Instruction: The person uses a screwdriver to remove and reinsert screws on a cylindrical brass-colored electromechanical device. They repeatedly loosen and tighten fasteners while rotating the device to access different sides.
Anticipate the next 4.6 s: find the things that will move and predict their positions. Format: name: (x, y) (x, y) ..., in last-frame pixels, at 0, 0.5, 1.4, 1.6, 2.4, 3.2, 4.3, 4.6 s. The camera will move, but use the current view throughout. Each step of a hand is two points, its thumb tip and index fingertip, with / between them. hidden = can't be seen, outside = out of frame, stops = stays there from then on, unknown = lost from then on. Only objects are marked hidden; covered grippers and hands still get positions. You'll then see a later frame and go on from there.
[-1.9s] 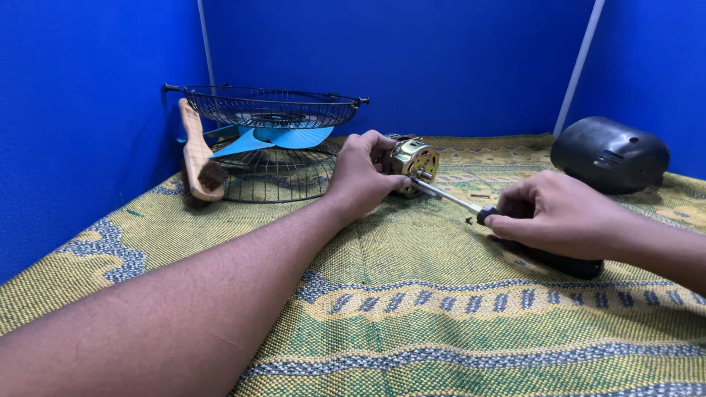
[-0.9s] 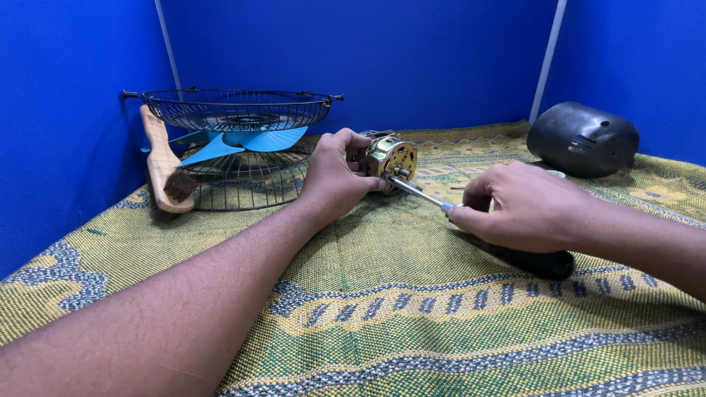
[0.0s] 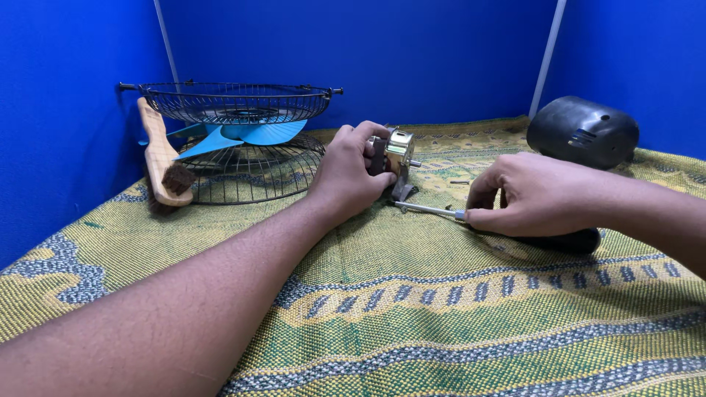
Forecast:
brass-colored fan motor: (392, 154) (384, 148) (390, 147) (391, 147) (376, 154) stops
black-handled screwdriver: (502, 226) (522, 209) (531, 213) stops
small metal bracket: (403, 191) (404, 191) (435, 150) (444, 152) (395, 161) (401, 162) (400, 155) (405, 156)
left hand: (391, 181)/(386, 137) (402, 185)/(396, 169) (420, 139)/(406, 138) (406, 173)/(369, 130) (376, 179)/(352, 124) (378, 172)/(352, 127) (381, 156)/(351, 130) (387, 151)/(355, 132)
right hand: (467, 223)/(477, 214) (489, 209)/(495, 196) (446, 160)/(440, 161) (455, 155)/(452, 162) (413, 166)/(405, 161) (418, 161)/(413, 159) (418, 154)/(412, 158) (419, 154)/(416, 159)

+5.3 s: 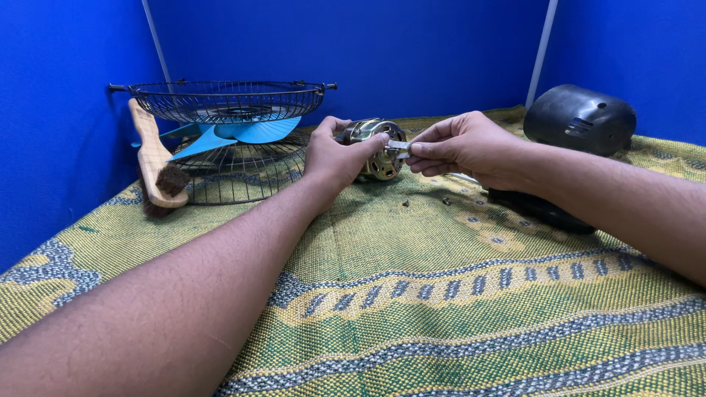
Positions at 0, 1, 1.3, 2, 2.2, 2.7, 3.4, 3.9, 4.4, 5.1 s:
small metal bracket: (398, 148) (398, 150) (398, 152) (398, 152) (399, 152) (401, 158) (405, 165) stops
small dark screw: (405, 203) (403, 202) (393, 139) (382, 141) (382, 143) (382, 147) (384, 150) (385, 151) hidden hidden
left hand: (384, 142)/(351, 132) (382, 143)/(350, 129) (381, 145)/(348, 129) (384, 148)/(346, 127) (386, 152)/(346, 127) (387, 158)/(351, 123) (389, 164)/(354, 127) (375, 164)/(332, 127) (404, 168)/(393, 180) (393, 159)/(393, 168)
right hand: (419, 147)/(412, 150) (411, 203)/(397, 202) (401, 145)/(394, 140) (383, 133)/(389, 127) (382, 135)/(390, 128) (385, 140)/(393, 132) (390, 149)/(390, 147) (391, 153)/(388, 149) (392, 150)/(388, 146) (397, 149)/(393, 144)

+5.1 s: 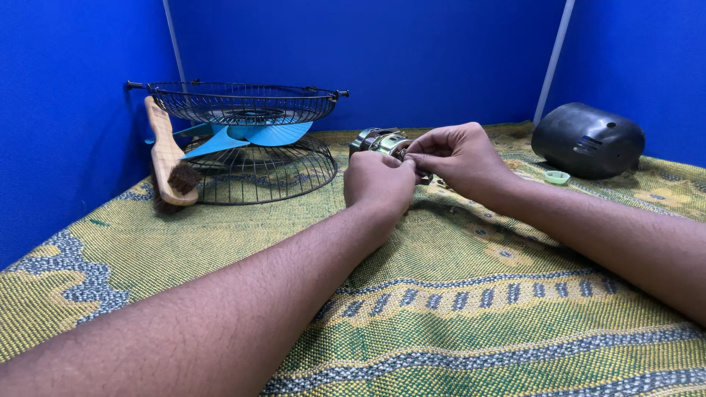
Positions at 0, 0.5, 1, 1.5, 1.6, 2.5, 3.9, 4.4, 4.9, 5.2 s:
brass-colored fan motor: (381, 148) (381, 146) (402, 165) stops
black-handled screwdriver: (530, 217) (530, 217) (530, 217) (524, 190) (517, 193) (519, 188) (519, 193) (520, 186) (520, 181) (521, 190)
small metal bracket: (422, 176) (419, 175) (411, 175) (411, 174) (409, 172) (409, 176) (411, 175) stops
left hand: (409, 168)/(408, 178) (402, 156)/(409, 181) (402, 158)/(395, 152) (400, 155)/(395, 153) (401, 152)/(396, 150) (402, 155)/(397, 155) stops
right hand: (413, 160)/(409, 154) (408, 159)/(406, 152) (422, 173)/(425, 164) (536, 208)/(552, 219) (524, 208)/(538, 218) (531, 209)/(538, 211) (522, 216)/(536, 217) (533, 214)/(537, 191) (528, 203)/(533, 183) (522, 221)/(525, 177)

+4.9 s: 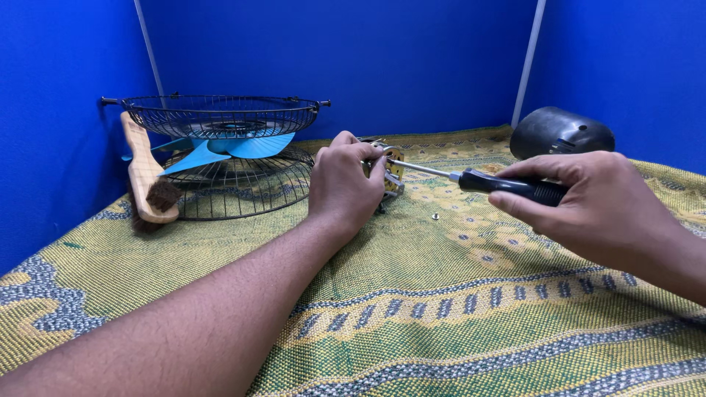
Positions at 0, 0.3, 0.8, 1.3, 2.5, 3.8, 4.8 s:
brass-colored fan motor: (384, 169) (385, 170) (377, 167) (374, 166) (368, 160) (378, 166) (365, 154)
black-handled screwdriver: (485, 183) (485, 192) (489, 187) (488, 189) (480, 160) (477, 165) (475, 154)
small metal bracket: (393, 183) (394, 183) (399, 185) (400, 185) (392, 171) stops
left hand: (382, 164)/(376, 161) (382, 164)/(377, 162) (383, 174)/(356, 145) (391, 174)/(354, 144) (378, 163)/(349, 139) (388, 160)/(387, 153) (368, 167)/(344, 130)
right hand: (502, 202)/(507, 183) (497, 220)/(498, 177) (503, 186)/(506, 191) (513, 209)/(518, 185) (508, 183)/(516, 153) (502, 157)/(505, 181) (514, 160)/(519, 170)

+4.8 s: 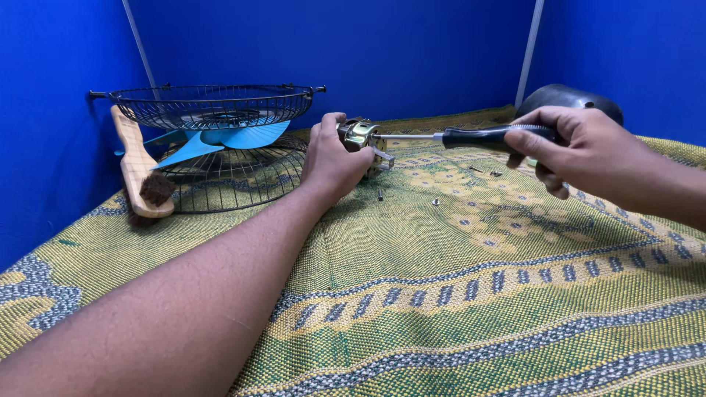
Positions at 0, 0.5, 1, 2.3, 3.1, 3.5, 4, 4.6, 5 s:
brass-colored fan motor: (360, 142) (340, 143) (340, 143) (359, 141) (358, 145) stops
left hand: (363, 156)/(338, 118) (420, 163)/(417, 136) (412, 139)/(425, 135) (363, 148)/(353, 128) (365, 153)/(357, 137) (368, 151)/(354, 135) stops
right hand: (513, 142)/(518, 153) (529, 132)/(499, 169) (503, 170)/(516, 145) (516, 155)/(516, 119) (504, 144)/(506, 165) (506, 163)/(513, 136) (509, 171)/(521, 143) (503, 175)/(515, 137) (497, 137)/(501, 169)

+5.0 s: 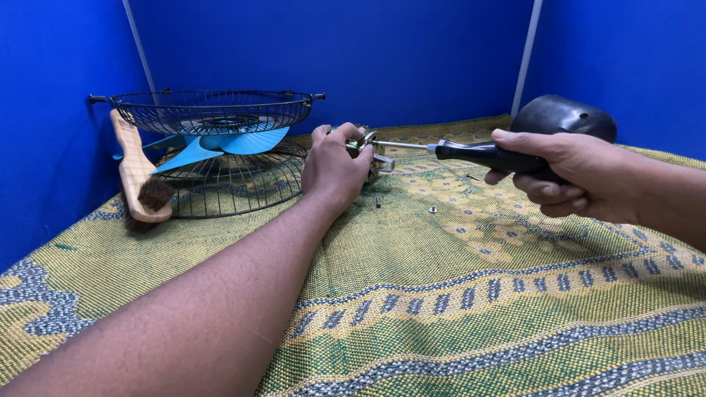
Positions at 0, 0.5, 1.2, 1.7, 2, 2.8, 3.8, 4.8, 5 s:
brass-colored fan motor: (363, 150) (362, 150) (378, 150) (403, 162) (395, 164) stops
black-handled screwdriver: (468, 152) (464, 170) (477, 182) (512, 206) (512, 206) hidden hidden hidden hidden
small metal bracket: (384, 163) (383, 163) (387, 139) (428, 159) (421, 173) hidden hidden hidden hidden
left hand: (367, 151)/(358, 139) (368, 153)/(357, 135) (371, 126)/(344, 126) (426, 147)/(386, 117) (390, 162)/(373, 134) (501, 211)/(536, 207) (363, 191)/(369, 186) (374, 194)/(376, 184) (377, 190)/(377, 183)
right hand: (495, 145)/(498, 175) (483, 162)/(486, 191) (488, 200)/(496, 183) (438, 185)/(428, 139) (436, 196)/(416, 156) (462, 164)/(455, 155) (430, 190)/(422, 177) (419, 193)/(415, 180) (419, 194)/(415, 181)

